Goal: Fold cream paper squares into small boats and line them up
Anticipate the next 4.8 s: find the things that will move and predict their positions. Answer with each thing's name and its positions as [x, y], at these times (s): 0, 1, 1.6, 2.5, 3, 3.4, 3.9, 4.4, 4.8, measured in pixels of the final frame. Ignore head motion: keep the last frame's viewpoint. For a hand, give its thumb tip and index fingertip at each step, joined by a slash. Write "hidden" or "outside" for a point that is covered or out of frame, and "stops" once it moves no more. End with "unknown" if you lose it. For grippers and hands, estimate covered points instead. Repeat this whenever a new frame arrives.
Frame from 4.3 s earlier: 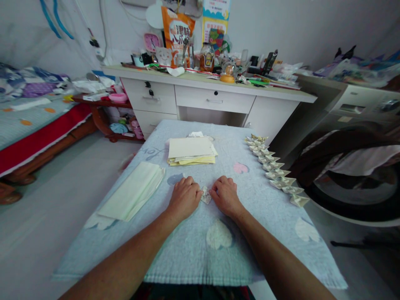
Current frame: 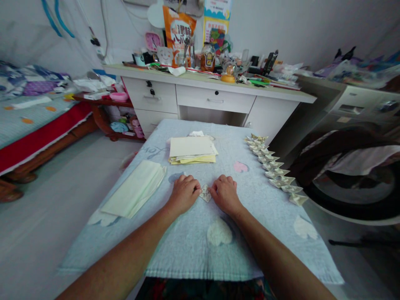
small folded cream paper: [205, 194] [206, 195] [207, 196] [207, 189] [208, 193] [210, 194] [210, 196] [211, 185] [212, 189]
left hand: [200, 190]/[199, 191] [203, 191]/[208, 188] [202, 191]/[208, 187] [206, 189]/[203, 189] [207, 188]/[204, 191] [208, 190]/[205, 191] [210, 192]/[207, 190] [207, 188]/[204, 187] [206, 191]/[206, 192]
right hand: [209, 189]/[213, 191] [206, 191]/[215, 188] [217, 188]/[219, 184] [210, 189]/[211, 190] [211, 187]/[213, 191] [214, 188]/[214, 191] [213, 185]/[215, 192] [208, 191]/[212, 191] [211, 192]/[211, 193]

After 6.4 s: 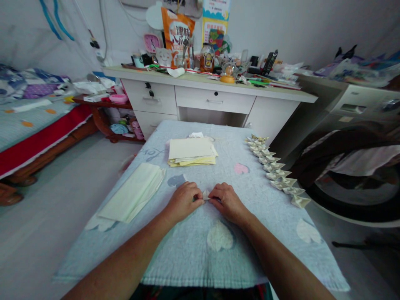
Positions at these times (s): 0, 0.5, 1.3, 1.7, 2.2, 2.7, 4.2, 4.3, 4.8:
left hand: [203, 201]/[201, 203] [203, 197]/[201, 203] [202, 200]/[199, 202] [202, 200]/[198, 202] [201, 197]/[198, 202] [201, 198]/[199, 201] [201, 199]/[209, 193] stops
right hand: [210, 200]/[210, 201] [211, 197]/[212, 199] [213, 199]/[213, 199] [213, 198]/[214, 200] [213, 195]/[214, 199] [212, 195]/[214, 198] stops

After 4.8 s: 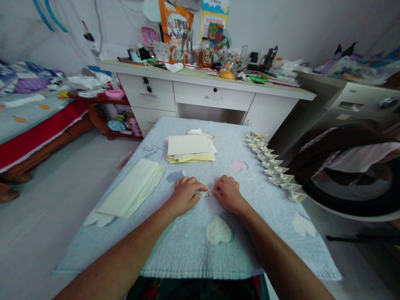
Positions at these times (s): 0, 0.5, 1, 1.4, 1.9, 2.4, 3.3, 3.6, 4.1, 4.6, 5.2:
left hand: [200, 194]/[207, 191] [200, 195]/[207, 192] [194, 190]/[197, 189] [200, 195]/[197, 195] [199, 196]/[197, 197] [200, 193]/[196, 191] [202, 195]/[209, 190] stops
right hand: [214, 190]/[215, 193] [205, 191]/[211, 183] [205, 192]/[210, 183] [205, 192]/[209, 183] [205, 191]/[208, 181] [205, 192]/[208, 179] [211, 192]/[211, 176] [211, 192]/[209, 175] [216, 192]/[213, 175] [214, 190]/[211, 173] [212, 192]/[213, 168]

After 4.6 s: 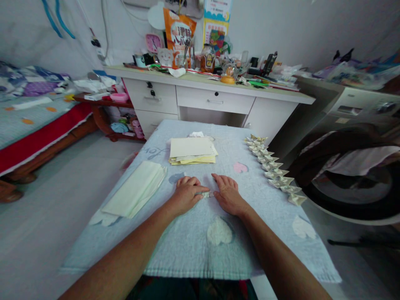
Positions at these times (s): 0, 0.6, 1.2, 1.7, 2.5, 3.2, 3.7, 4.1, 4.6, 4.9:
small folded cream paper: [208, 195] [206, 195] [206, 193] [207, 193] [208, 191] [206, 194] [206, 190] [209, 188] [211, 186] [211, 184]
left hand: [203, 196]/[210, 191] [203, 197]/[210, 192] [202, 196]/[204, 188] [204, 197]/[203, 193] [206, 192]/[207, 191] [206, 190]/[205, 194] [205, 187]/[205, 183] [206, 193]/[211, 185] [209, 194]/[209, 185] [208, 191]/[208, 184]
right hand: [215, 192]/[212, 176] [213, 194]/[215, 170] [210, 196]/[211, 186] [210, 196]/[211, 192] [207, 193]/[209, 198] [205, 197]/[210, 202] [210, 193]/[214, 199] [212, 190]/[217, 196] [210, 190]/[212, 190] [212, 190]/[214, 185]

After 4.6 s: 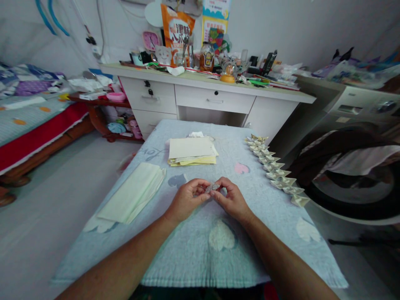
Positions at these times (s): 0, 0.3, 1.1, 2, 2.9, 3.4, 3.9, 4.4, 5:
left hand: [210, 196]/[210, 186] [209, 193]/[209, 185] [207, 190]/[207, 182] [211, 196]/[208, 191] [212, 197]/[209, 196] [213, 196]/[209, 196] [210, 192]/[206, 193] [210, 193]/[205, 192] [207, 191]/[207, 189]
right hand: [211, 192]/[213, 192] [213, 192]/[215, 187] [215, 198]/[206, 191] [211, 191]/[212, 193] [211, 189]/[213, 195] [210, 191]/[212, 195] [210, 190]/[212, 195] [208, 194]/[212, 201] [215, 199]/[213, 189]

